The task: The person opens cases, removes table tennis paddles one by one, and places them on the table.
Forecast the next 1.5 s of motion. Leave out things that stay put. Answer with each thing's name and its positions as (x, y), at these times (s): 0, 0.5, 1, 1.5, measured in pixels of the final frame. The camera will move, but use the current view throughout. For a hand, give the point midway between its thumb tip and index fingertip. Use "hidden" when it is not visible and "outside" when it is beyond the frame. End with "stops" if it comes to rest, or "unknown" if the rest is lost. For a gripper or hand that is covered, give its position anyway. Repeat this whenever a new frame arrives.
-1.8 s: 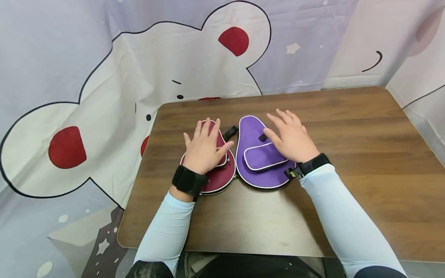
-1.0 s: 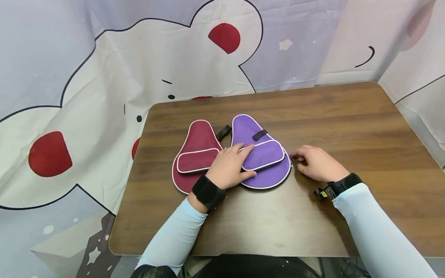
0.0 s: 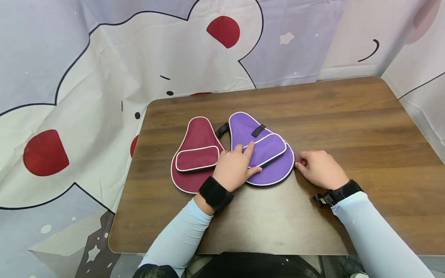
purple paddle case: (261, 152) (264, 150) (262, 152) (250, 150)
right hand: (301, 165) (302, 164) (304, 165) (293, 157)

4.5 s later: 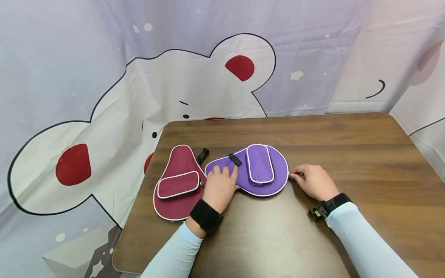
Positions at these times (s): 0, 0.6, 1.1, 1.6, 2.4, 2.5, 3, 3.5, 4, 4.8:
purple paddle case: (252, 170) (252, 167) (251, 167) (253, 170) (252, 170) (252, 170) (251, 175) (255, 184) stops
left hand: (240, 177) (242, 176) (240, 175) (244, 183) (245, 184) (246, 185) (250, 189) (249, 178) (244, 170) (240, 174)
right hand: (293, 176) (291, 179) (288, 182) (290, 180) (282, 185) (281, 185) (278, 188) (285, 180) stops

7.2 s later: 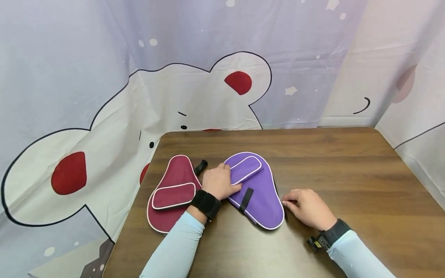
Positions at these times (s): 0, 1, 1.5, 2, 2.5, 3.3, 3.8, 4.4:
purple paddle case: (253, 188) (251, 182) (250, 181) (250, 178) stops
left hand: (235, 179) (232, 176) (232, 175) (233, 177) (228, 194) (229, 191) stops
right hand: (284, 204) (289, 206) (289, 210) (289, 208) (294, 192) (293, 189) (288, 193) (285, 195)

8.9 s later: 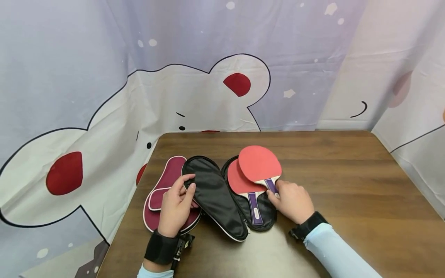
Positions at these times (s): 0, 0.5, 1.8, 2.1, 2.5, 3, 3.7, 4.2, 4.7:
red table tennis paddle: (262, 168) (286, 159) (330, 157) (345, 155) (351, 157) stops
right hand: (276, 194) (299, 185) (344, 181) (359, 179) (366, 179) (366, 183) (366, 179) (318, 178) (266, 202)

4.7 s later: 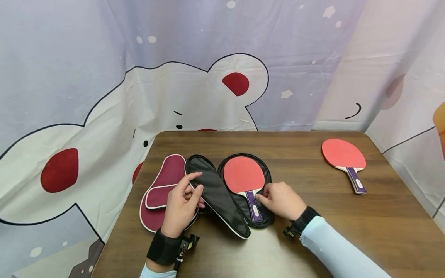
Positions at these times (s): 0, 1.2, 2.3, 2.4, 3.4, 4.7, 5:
purple paddle case: (229, 193) (229, 194) (232, 193) (232, 193) (230, 194) (234, 188) (239, 184)
red table tennis paddle: (245, 181) (246, 178) (274, 164) (277, 162) (293, 155) stops
left hand: (204, 181) (204, 182) (205, 183) (205, 183) (203, 184) (212, 180) (213, 183)
right hand: (263, 201) (257, 203) (282, 186) (284, 184) (300, 175) (224, 209) (235, 199)

